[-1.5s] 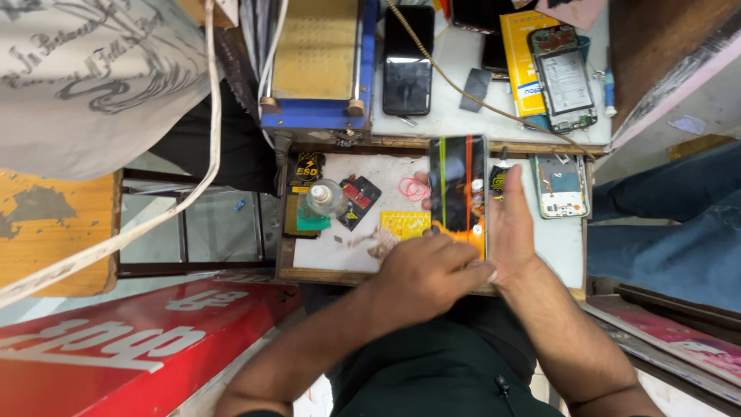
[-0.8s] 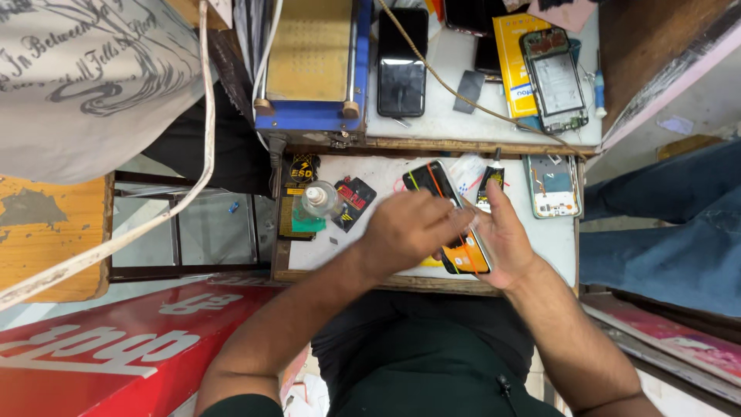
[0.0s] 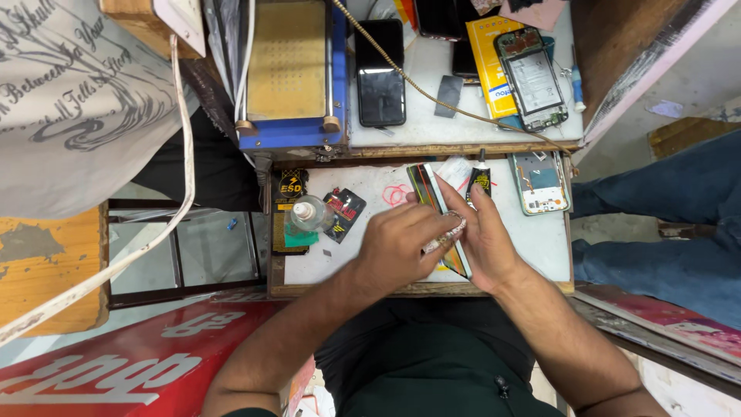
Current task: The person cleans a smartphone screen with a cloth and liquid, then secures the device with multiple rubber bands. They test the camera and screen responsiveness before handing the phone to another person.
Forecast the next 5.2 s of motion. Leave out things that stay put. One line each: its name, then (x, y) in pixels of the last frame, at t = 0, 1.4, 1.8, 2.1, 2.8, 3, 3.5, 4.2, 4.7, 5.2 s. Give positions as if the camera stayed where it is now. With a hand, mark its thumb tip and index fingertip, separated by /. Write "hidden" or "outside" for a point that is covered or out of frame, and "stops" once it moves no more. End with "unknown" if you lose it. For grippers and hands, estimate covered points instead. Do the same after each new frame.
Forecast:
smartphone with lit screen: (440, 218) (437, 246) (455, 249) (457, 254) (463, 258) (463, 262) (470, 271) (464, 279) (465, 272) (466, 273)
pink floral cloth: (443, 237) (411, 245) (432, 214) (433, 216) (437, 220) (410, 252) (417, 261) (437, 245) (435, 221) (442, 213)
left hand: (454, 241)/(456, 227) (437, 194)/(429, 180) (442, 218)/(448, 195) (449, 220)/(455, 203) (455, 218)/(452, 197) (445, 208)/(442, 203) (462, 217)/(461, 224) (445, 239)/(445, 223) (452, 217)/(449, 198) (445, 234)/(458, 219)
right hand: (479, 186)/(428, 181) (461, 207)/(415, 206) (492, 210)/(422, 227) (490, 233)/(428, 232) (503, 251)/(429, 239) (506, 260)/(431, 260) (507, 270)/(437, 261) (509, 262)/(428, 265) (497, 256)/(431, 253) (491, 267)/(436, 259)

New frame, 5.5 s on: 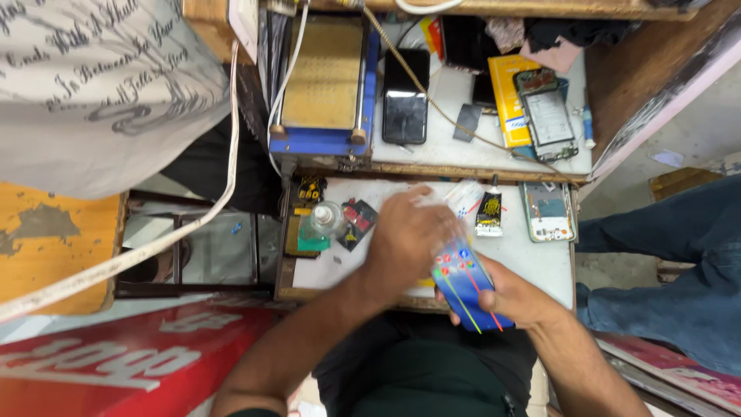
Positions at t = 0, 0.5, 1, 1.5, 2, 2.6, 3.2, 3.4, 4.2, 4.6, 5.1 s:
smartphone with lit screen: (470, 287) (466, 294) (471, 301) (468, 325) (471, 325) (469, 259) (472, 244) (469, 245) (476, 223) stops
pink floral cloth: (446, 226) (413, 264) (409, 265) (416, 309) (425, 307) (382, 266) (399, 253) (402, 305) (432, 315) (467, 291) (477, 288)
left hand: (448, 231)/(458, 218) (449, 224)/(453, 217) (451, 236)/(451, 227) (475, 298)/(486, 293) (460, 283)/(470, 276) (402, 222)/(394, 214) (475, 292)/(480, 279) (454, 274)/(469, 265) (436, 295)/(440, 280) (466, 291)/(470, 274) (483, 289)/(488, 277)
right hand: (489, 296)/(437, 269) (514, 320)/(441, 284) (518, 330)/(440, 298) (527, 354)/(449, 337) (532, 338)/(443, 337) (502, 228)/(441, 238) (478, 219)/(465, 203) (476, 218)/(465, 202) (516, 185)/(452, 173) (514, 192)/(466, 181) (508, 194)/(471, 171)

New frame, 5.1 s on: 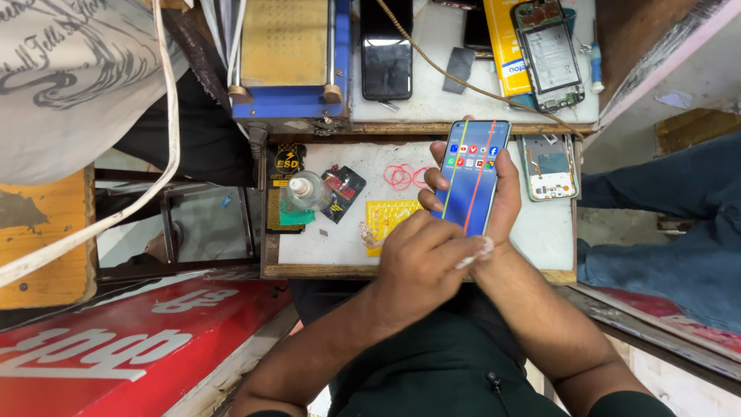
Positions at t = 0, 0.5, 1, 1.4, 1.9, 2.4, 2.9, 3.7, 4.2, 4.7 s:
smartphone with lit screen: (469, 182) (461, 182) (482, 182) (478, 196) (475, 185) (477, 189) (457, 185) (477, 219) (475, 234) (459, 239)
pink floral cloth: (472, 255) (468, 254) (439, 253) (433, 263) (446, 273) (439, 281) (443, 286) (435, 301) (426, 256) (396, 210)
left hand: (480, 255)/(485, 243) (477, 255)/(473, 243) (438, 252)/(446, 238) (451, 206)/(451, 199) (443, 267)/(451, 247) (436, 223)/(435, 213) (461, 252)/(453, 241) (441, 257)/(444, 245) (457, 205)/(459, 192) (389, 175)/(385, 164)
right hand: (506, 151)/(465, 127) (497, 142)/(450, 131) (529, 146)/(478, 116) (517, 166)/(460, 124) (519, 144)/(448, 141) (493, 165)/(448, 167) (467, 160)/(446, 163) (462, 202)/(429, 200) (457, 203)/(443, 235) (453, 201)/(441, 199)

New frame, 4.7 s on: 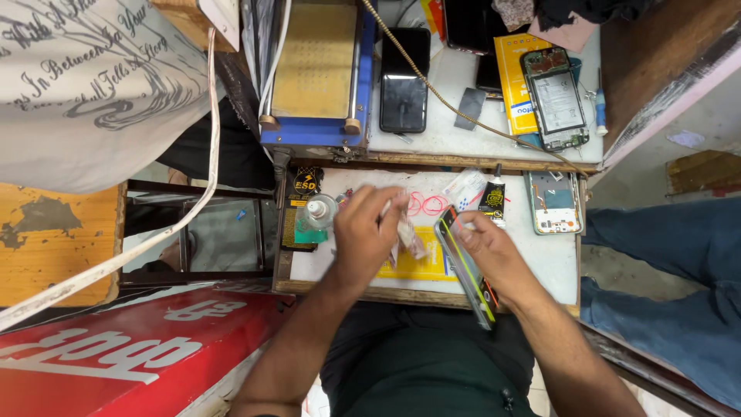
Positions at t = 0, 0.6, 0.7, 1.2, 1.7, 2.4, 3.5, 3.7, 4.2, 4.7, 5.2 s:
smartphone with lit screen: (465, 266) (468, 251) (469, 246) (427, 217) (436, 221) (436, 211) (428, 193) (429, 195) (427, 197) (424, 196) (421, 245)
pink floral cloth: (405, 235) (405, 103) (403, 65) (408, 75) stops
left hand: (400, 201)/(397, 190) (418, 190)/(399, 157) (423, 208)/(412, 178) (392, 251)/(414, 209) (398, 237)/(432, 220) (404, 223)/(433, 213) (402, 202)/(417, 191) (402, 203)/(418, 192) (404, 204)/(423, 194) (400, 206)/(418, 193) (399, 263)/(397, 238)
right hand: (461, 229)/(450, 227) (480, 224)/(484, 215) (489, 221)/(489, 213) (447, 281)/(446, 223) (455, 273)/(454, 229) (458, 254)/(453, 225) (429, 239)/(449, 202) (429, 239)/(447, 203) (439, 228)/(444, 205) (428, 239)/(446, 202) (467, 249)/(475, 211)

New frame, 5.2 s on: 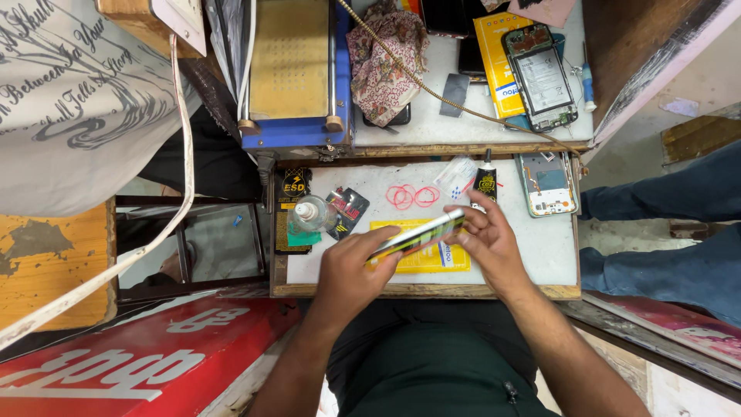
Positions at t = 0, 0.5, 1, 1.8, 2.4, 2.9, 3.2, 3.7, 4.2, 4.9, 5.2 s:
smartphone with lit screen: (417, 236) (388, 323) (384, 289) (400, 253) (413, 233) (439, 232) (451, 244) (450, 263) (425, 302) (383, 275) (382, 259)
pink rubber band: (427, 196) (427, 196) (416, 196) (523, 232) (478, 211) (447, 225) (470, 238) (473, 254) (450, 267) (383, 237) (375, 227)
pink rubber band: hidden hidden hidden (402, 192) (402, 192) (402, 192) (402, 192) (402, 192) (402, 192) (406, 189) (427, 238)
left hand: (397, 257)/(392, 232) (379, 285)/(384, 268) (382, 271)/(385, 256) (402, 243)/(404, 229) (415, 230)/(408, 218) (452, 245)/(433, 214) (461, 264)/(445, 226) (459, 281)/(444, 236) (436, 293)/(453, 284) (392, 269)/(405, 256) (377, 263)/(410, 237)
right hand: (464, 237)/(469, 197) (423, 225)/(421, 216) (426, 202)/(425, 202) (538, 222)/(511, 216) (533, 198)/(517, 187) (455, 251)/(449, 232) (484, 230)/(484, 225) (472, 192)/(466, 222) (450, 223)/(445, 239) (414, 202)/(417, 197) (434, 226)/(433, 236)

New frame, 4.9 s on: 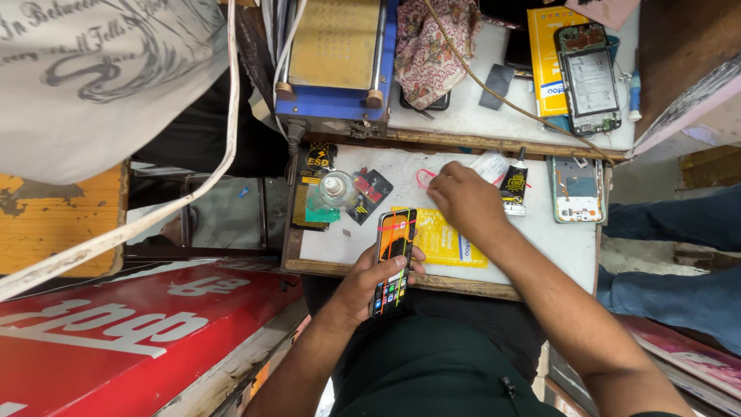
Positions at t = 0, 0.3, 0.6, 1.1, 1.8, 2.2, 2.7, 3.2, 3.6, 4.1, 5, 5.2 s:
smartphone with lit screen: (393, 263) (397, 246) (379, 284) (389, 282) (382, 262) (430, 242) (435, 259) (429, 267) (438, 248) (445, 245) (394, 245) (386, 253)
pink rubber band: (398, 225) (395, 213) (381, 265) (392, 260) (427, 240) (446, 230) (455, 255) (438, 227) (442, 204) (455, 205) (403, 284) (395, 291)
pink rubber band: (426, 180) (443, 231) (555, 235) (602, 252) (479, 258) (430, 268) (446, 259) (435, 247) (440, 227) (449, 227) (397, 265) (390, 272)
left hand: (403, 258)/(417, 247) (392, 250)/(427, 228) (364, 311)/(414, 285) (390, 301)/(430, 274) (389, 284)/(416, 246) (433, 267)/(424, 228) (432, 280)/(429, 231) (430, 272)/(461, 264) (445, 236)/(457, 221) (431, 228)/(423, 218) (387, 227)/(386, 207) (379, 231)/(381, 209)
right hand: (431, 194)/(435, 190) (450, 221)/(447, 230) (608, 200)/(599, 207) outside/(714, 141) (535, 235)/(525, 240) (459, 331)/(453, 283) (479, 278)/(455, 254) (488, 250)/(469, 241) (477, 225)/(473, 204) (471, 218)/(459, 200) (453, 233)/(444, 231) (465, 207)/(467, 201)

